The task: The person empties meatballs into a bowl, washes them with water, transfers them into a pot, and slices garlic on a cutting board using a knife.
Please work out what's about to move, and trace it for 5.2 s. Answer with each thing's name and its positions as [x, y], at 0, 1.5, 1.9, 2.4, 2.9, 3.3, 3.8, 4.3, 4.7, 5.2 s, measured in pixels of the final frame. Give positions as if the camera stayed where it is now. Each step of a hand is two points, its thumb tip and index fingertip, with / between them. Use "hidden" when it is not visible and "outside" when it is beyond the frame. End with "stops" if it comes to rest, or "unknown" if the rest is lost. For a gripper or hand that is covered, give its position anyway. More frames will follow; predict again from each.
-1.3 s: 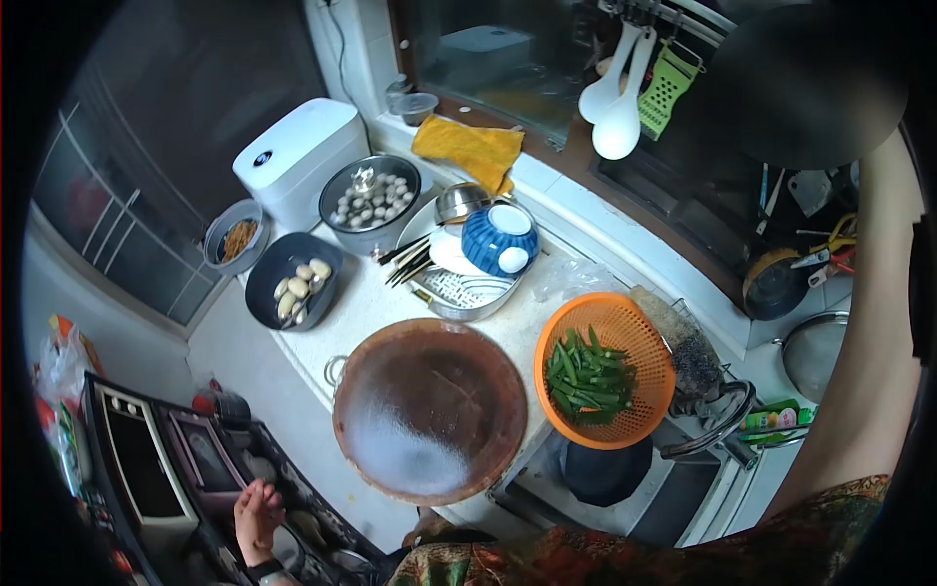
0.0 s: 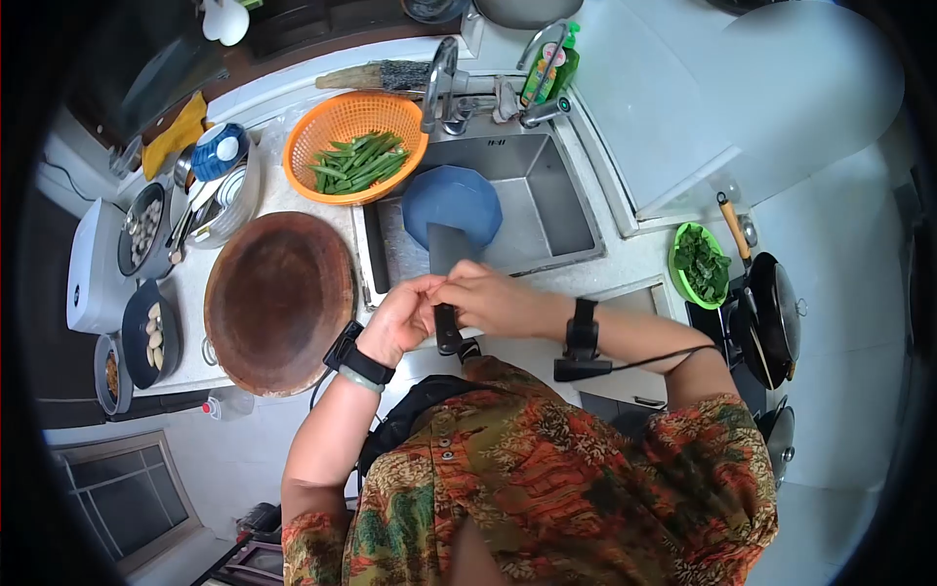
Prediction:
cleaver with black handle: [448, 275] [438, 193] [431, 189] [429, 191] [440, 171] [446, 152] [439, 177] [439, 149] [429, 179] [444, 202]
left hand: [438, 275]/[454, 281] [429, 204]/[432, 210] [422, 196]/[424, 200] [419, 189]/[424, 193] [437, 206]/[432, 184] [436, 206]/[439, 188] [434, 176]/[437, 180] [448, 154]/[447, 155] [442, 195]/[432, 185] [457, 222]/[434, 193]
right hand: [456, 313]/[443, 299] [473, 109]/[475, 112] [445, 133]/[446, 130] [436, 200]/[409, 170] [458, 136]/[456, 120] [445, 177]/[422, 171] [457, 144]/[450, 138] [461, 143]/[453, 135] [468, 126]/[464, 94] [477, 137]/[483, 103]

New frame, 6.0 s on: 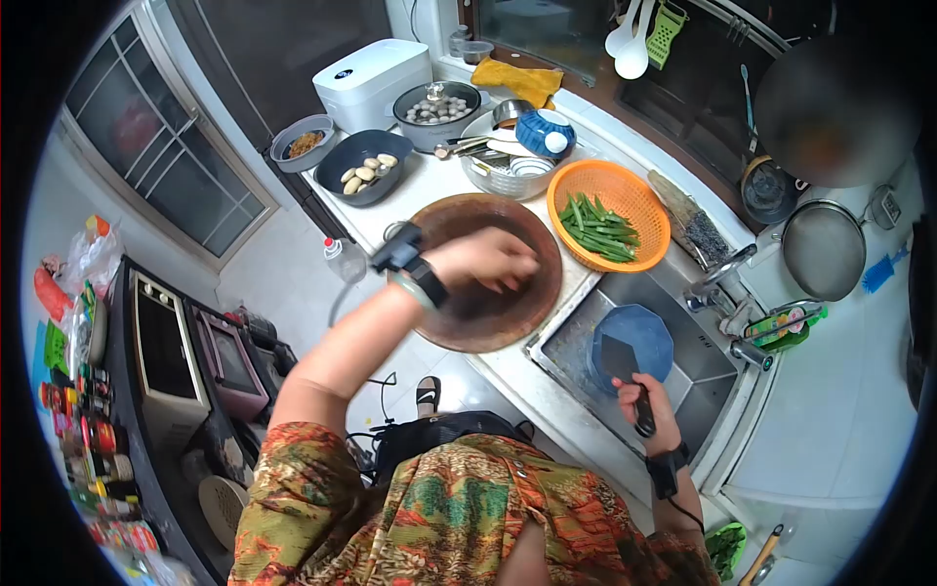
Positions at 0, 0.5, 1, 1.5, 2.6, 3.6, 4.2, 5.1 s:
cleaver with black handle: [625, 369] [524, 314] [506, 283] [501, 274] [530, 281] [483, 259] [488, 246] [497, 237]
pale peeled vegetable piece: hidden [351, 185] [367, 180] [391, 157] [484, 224] [481, 261] [480, 260] [467, 258]
left hand: [532, 264]/[531, 258] [357, 160]/[361, 156] [374, 179]/[373, 163] [383, 151]/[404, 142] [491, 238]/[484, 215] [480, 253]/[476, 249] [480, 254]/[477, 251] [455, 252]/[458, 242]
right hand: [633, 373]/[617, 377] [523, 342]/[527, 325] [503, 317]/[512, 285] [502, 316]/[512, 284] [523, 318]/[532, 298] [484, 306]/[490, 297] [489, 295]/[496, 287] [497, 277]/[503, 273]

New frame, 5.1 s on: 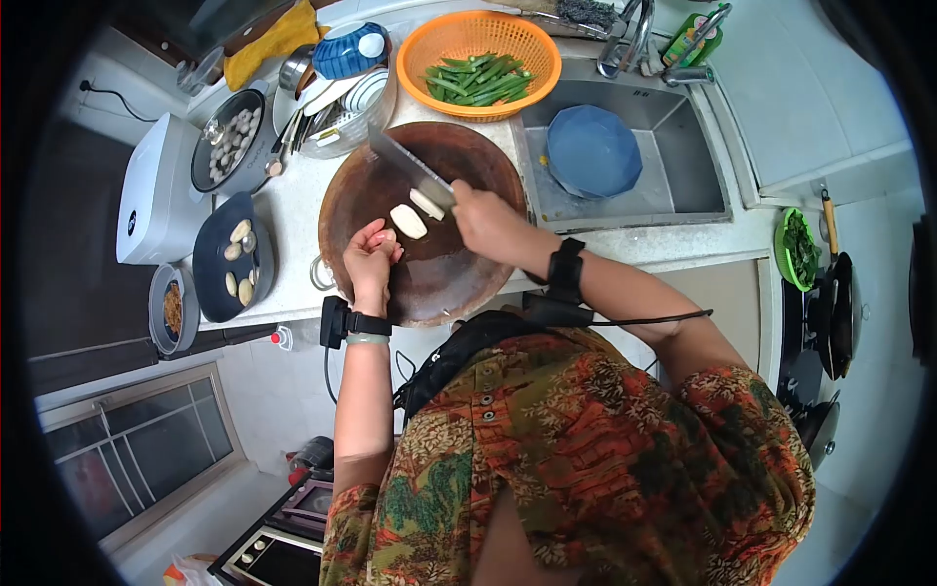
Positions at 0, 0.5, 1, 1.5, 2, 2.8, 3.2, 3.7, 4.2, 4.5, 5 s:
cleaver with black handle: [420, 174] [455, 173] [454, 176] [459, 174] [423, 216] [418, 238] [410, 226] [424, 239] [405, 225] [418, 242] [403, 229]
pale peeled vegetable piece: [408, 221] [408, 221] [409, 215] [415, 228] [420, 236] [415, 248] [422, 244] stops
left hand: [392, 228]/[383, 218] [377, 228]/[370, 221] [413, 223]/[401, 218] [405, 221]/[393, 214] [410, 223]/[403, 225] [410, 228]/[405, 233] stops
right hand: [461, 207]/[462, 197] [495, 205]/[481, 175] [487, 213]/[478, 178] [501, 206]/[497, 174] [492, 241]/[476, 210] [483, 261]/[473, 246] [469, 247]/[461, 238] [489, 257]/[483, 249] [466, 239]/[458, 231] [484, 256]/[476, 243] [460, 242]/[457, 236]

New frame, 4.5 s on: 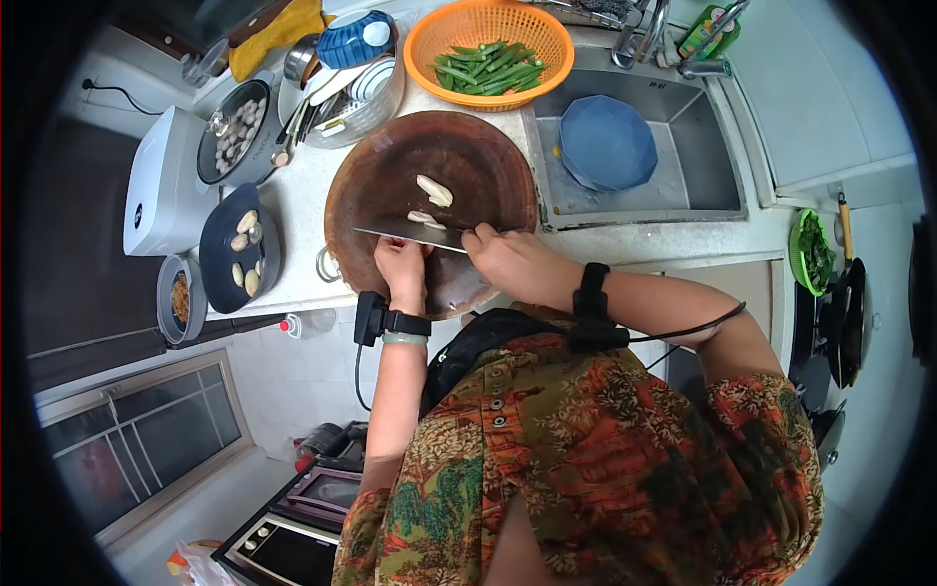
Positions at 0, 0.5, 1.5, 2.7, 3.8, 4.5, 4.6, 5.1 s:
cleaver with black handle: [423, 236] [408, 222] [409, 218] [425, 242] [410, 219] [425, 244] [423, 242] [419, 238]
right hand: [491, 252]/[482, 238] [467, 236]/[464, 230] [477, 236]/[469, 224] [494, 261]/[489, 252] [473, 243]/[466, 232] [498, 267]/[484, 250] [495, 266]/[482, 253] [490, 258]/[480, 243]

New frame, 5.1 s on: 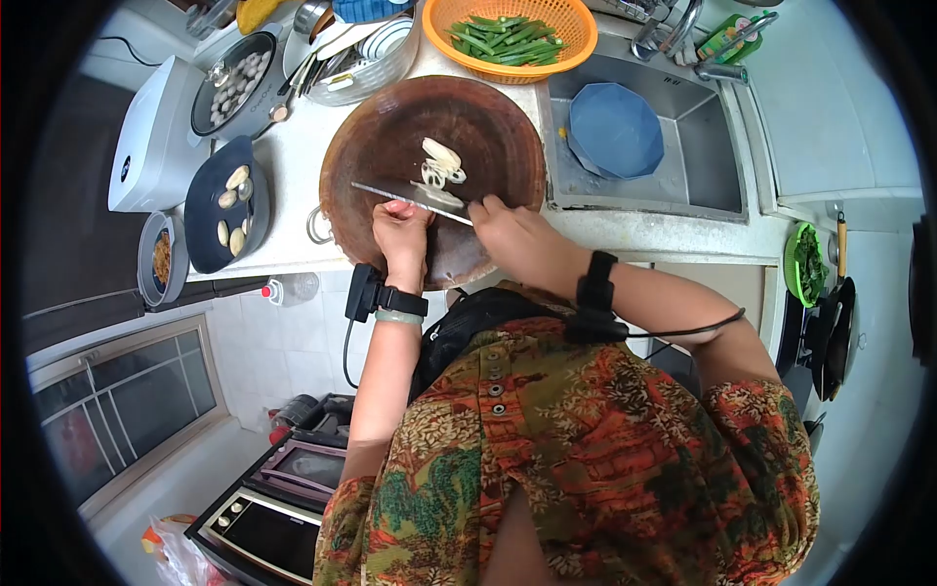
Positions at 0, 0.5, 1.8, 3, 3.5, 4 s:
cleaver with black handle: [425, 201] [423, 201] [413, 191] [425, 206] [418, 189] [464, 127]
left hand: [426, 202]/[406, 199] [427, 203]/[407, 200] [426, 202]/[407, 199] [425, 207]/[405, 204] [427, 198]/[405, 195] [449, 138]/[424, 148]
right hand: [498, 228]/[488, 212] [490, 226]/[485, 218] [473, 212]/[471, 208] [496, 229]/[492, 222] [491, 217]/[476, 205] [510, 169]/[510, 166]

